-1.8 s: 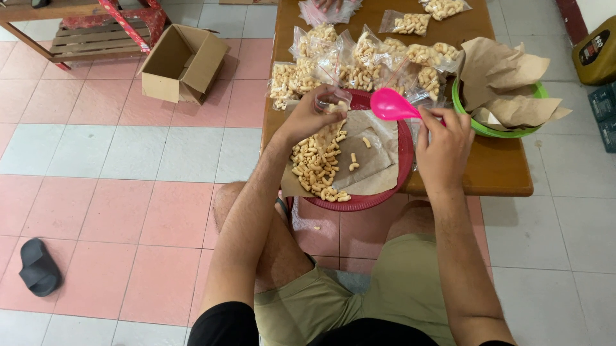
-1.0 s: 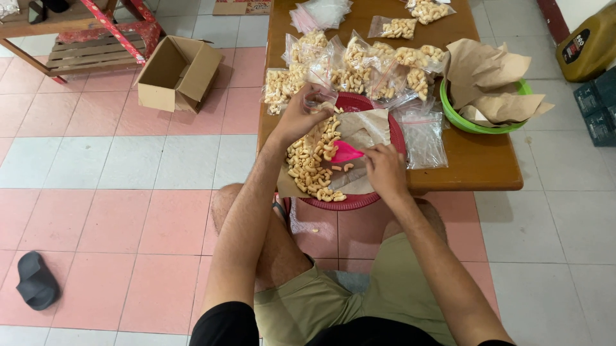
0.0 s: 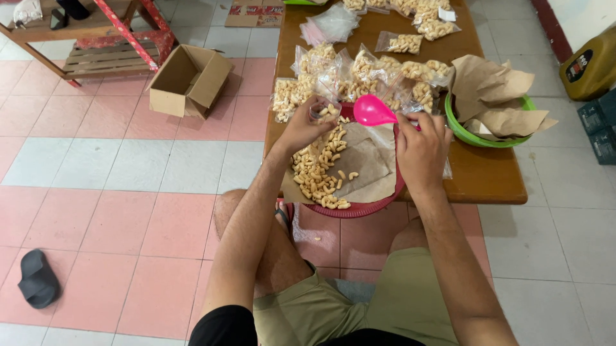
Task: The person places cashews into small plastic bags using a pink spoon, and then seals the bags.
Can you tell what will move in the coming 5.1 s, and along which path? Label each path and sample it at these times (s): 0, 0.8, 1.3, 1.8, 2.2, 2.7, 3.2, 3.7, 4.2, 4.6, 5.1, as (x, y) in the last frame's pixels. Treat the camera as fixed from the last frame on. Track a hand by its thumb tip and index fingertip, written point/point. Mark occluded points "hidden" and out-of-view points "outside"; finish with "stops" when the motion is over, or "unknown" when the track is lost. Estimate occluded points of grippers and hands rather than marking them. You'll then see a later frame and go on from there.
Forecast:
pink plastic spoon: (381, 113) (424, 177) stops
small clear zip bag: (323, 127) (344, 141) (350, 152) (349, 148) (348, 148) (349, 156) (351, 164) (345, 160) (346, 163) (354, 167) (354, 167)
left hand: (338, 124)/(332, 105) (349, 156)/(333, 113) (356, 167)/(346, 133) (351, 158)/(343, 144) (338, 147)/(341, 142) (348, 150)/(343, 147) (343, 143)/(343, 151) (343, 144)/(337, 143) (350, 152)/(341, 144) (359, 156)/(351, 146) (358, 157)/(351, 149)
right hand: (403, 128)/(396, 118) (338, 168)/(355, 136) (338, 178)/(344, 156) (350, 158)/(341, 155) (353, 154)/(347, 146) (352, 152)/(351, 150) (354, 145)/(353, 143) (353, 147)/(357, 141) (359, 150)/(370, 139) (365, 147)/(374, 148) (366, 154)/(376, 153)

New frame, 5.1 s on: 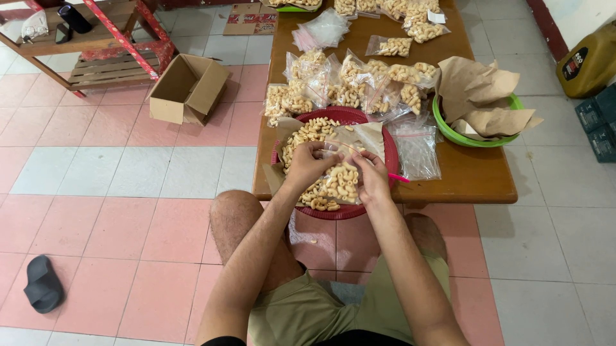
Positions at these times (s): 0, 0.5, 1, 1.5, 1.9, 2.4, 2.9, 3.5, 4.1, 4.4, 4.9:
small clear zip bag: (341, 169) (336, 173) (337, 175) (336, 168) (341, 164) (346, 165) (343, 162) (333, 162) (334, 162) (335, 158) (342, 158)
left hand: (342, 159)/(336, 152) (335, 160)/(333, 153) (338, 161)/(339, 149) (333, 143)/(332, 141) (336, 137)/(336, 135) (346, 144)/(340, 136) (336, 145)/(337, 144) (329, 144)/(330, 143) (328, 147)/(330, 146) (324, 139)/(326, 138) (332, 138)/(333, 138)
right hand: (353, 156)/(363, 155) (345, 160)/(358, 155) (345, 155)/(342, 159) (354, 149)/(353, 143) (360, 151)/(360, 146) (365, 151)/(363, 147) (354, 150)/(361, 141) (331, 147)/(336, 144) (339, 150)/(348, 150) (357, 152)/(368, 152) (364, 151)/(372, 146)

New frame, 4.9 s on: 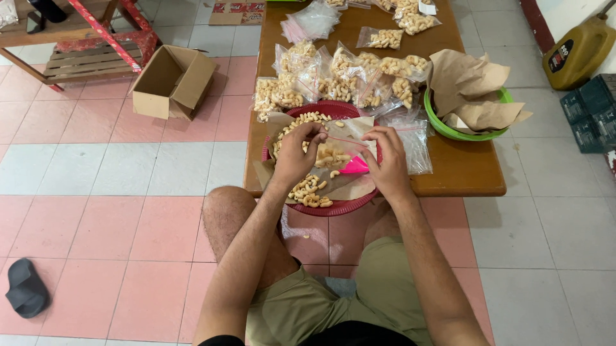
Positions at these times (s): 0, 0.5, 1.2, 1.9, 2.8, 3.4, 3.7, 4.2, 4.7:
small clear zip bag: (333, 154) (342, 163) (388, 70) (395, 106) stops
small clear zip bag: hidden hidden hidden hidden (412, 146) (412, 148) (414, 145) (351, 101) (342, 111)
left hand: (323, 134)/(325, 134) (342, 148)/(343, 144) (315, 135)/(309, 129) (289, 147)/(297, 161) (296, 158)/(297, 167) (299, 146)/(300, 144) (319, 138)/(316, 133) (363, 111)/(356, 77) (343, 102)/(338, 99)
right hand: (356, 146)/(363, 141) (351, 164)/(355, 131) (404, 51)/(405, 46) (410, 145)/(413, 130) (420, 145)/(425, 135) (418, 139)/(414, 136) (422, 137)/(422, 135) (365, 115)/(362, 109) (354, 99)/(355, 98)

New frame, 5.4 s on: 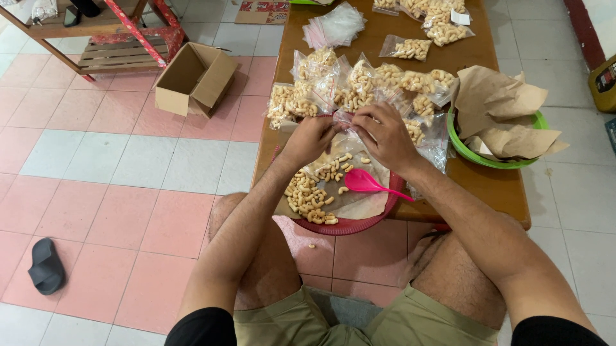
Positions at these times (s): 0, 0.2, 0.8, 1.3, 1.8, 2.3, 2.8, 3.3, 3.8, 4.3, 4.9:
pink plastic spoon: (370, 184) (370, 184) (370, 184) (370, 184) (370, 184) (379, 166) (371, 153) (355, 170) (353, 142) (372, 106) (347, 150)
small clear zip bag: (345, 133) (343, 131) (334, 114) (342, 134) (322, 129) (305, 140) (308, 146) (312, 147) (314, 146) (321, 133) (314, 141)
left hand: (343, 128)/(334, 142) (348, 133)/(337, 123) (319, 142)/(316, 93) (342, 152)/(340, 112) (326, 146)/(317, 110) (311, 154)/(296, 129) (317, 162)/(303, 136) (320, 162)/(307, 137) (321, 161)/(308, 136) (338, 143)/(320, 121) (323, 154)/(311, 128)
right hand: (353, 125)/(350, 124) (357, 131)/(352, 129) (353, 136)/(352, 136) (350, 136)/(349, 139) (365, 142)/(364, 131) (396, 165)/(391, 164) (384, 150)/(381, 152) (372, 164)/(369, 166) (373, 144)/(368, 138) (391, 110)/(386, 104) (366, 150)/(360, 146)

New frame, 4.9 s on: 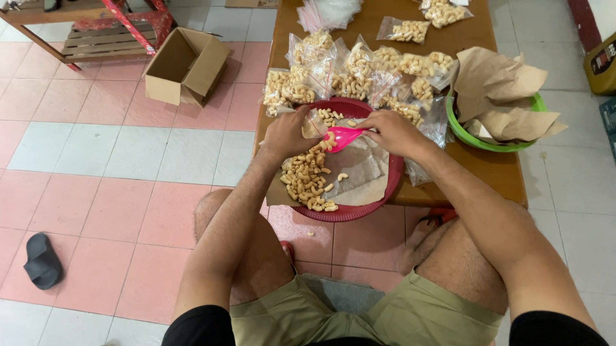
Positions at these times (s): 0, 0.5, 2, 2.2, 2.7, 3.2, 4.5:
pink plastic spoon: (346, 136) (346, 92) (373, 103) (357, 153) (347, 125) (346, 89) (356, 79)
left hand: (323, 141)/(310, 114) (335, 134)/(319, 111) (333, 128)/(319, 106) (333, 132)/(319, 108) (324, 133)/(308, 109) (334, 130)/(316, 113) (336, 126)/(329, 110)
right hand: (366, 135)/(359, 132) (374, 99)/(364, 88) (397, 108)/(389, 103) (377, 156)/(374, 153) (370, 126)/(363, 122) (373, 94)/(363, 86) (381, 87)/(376, 71)

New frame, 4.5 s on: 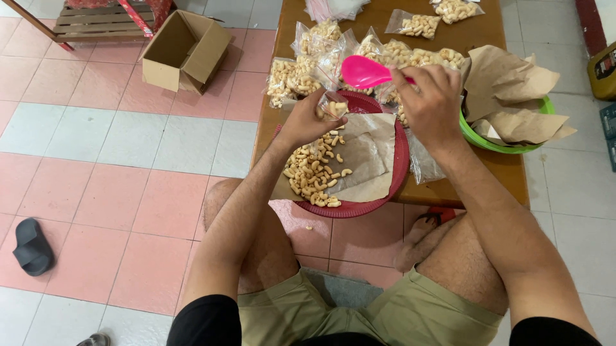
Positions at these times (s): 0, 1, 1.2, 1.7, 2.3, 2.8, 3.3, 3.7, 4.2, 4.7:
pink plastic spoon: (372, 73) (355, 101) (347, 86) (391, 165) (344, 154) (347, 96) (332, 202) (340, 175) (354, 162) (365, 130)
small clear zip bag: (330, 113) (309, 111) (308, 117) (314, 107) (311, 123) (316, 120) (310, 108) (315, 108) (317, 110) (325, 122)
left hand: (346, 120)/(340, 104) (331, 124)/(319, 101) (332, 132)/(319, 107) (336, 115)/(327, 94) (325, 138)/(314, 105) (332, 130)/(323, 108) (330, 107)/(319, 94) (334, 111)/(319, 87) (333, 115)/(323, 98) (333, 136)/(328, 108)
right hand: (394, 82)/(391, 66) (380, 108)/(372, 102) (378, 95)/(366, 82) (413, 149)/(408, 154) (369, 157)/(357, 151) (375, 110)/(365, 96) (352, 205)/(345, 199) (358, 181)/(352, 175) (372, 174)/(366, 161) (390, 152)/(383, 141)

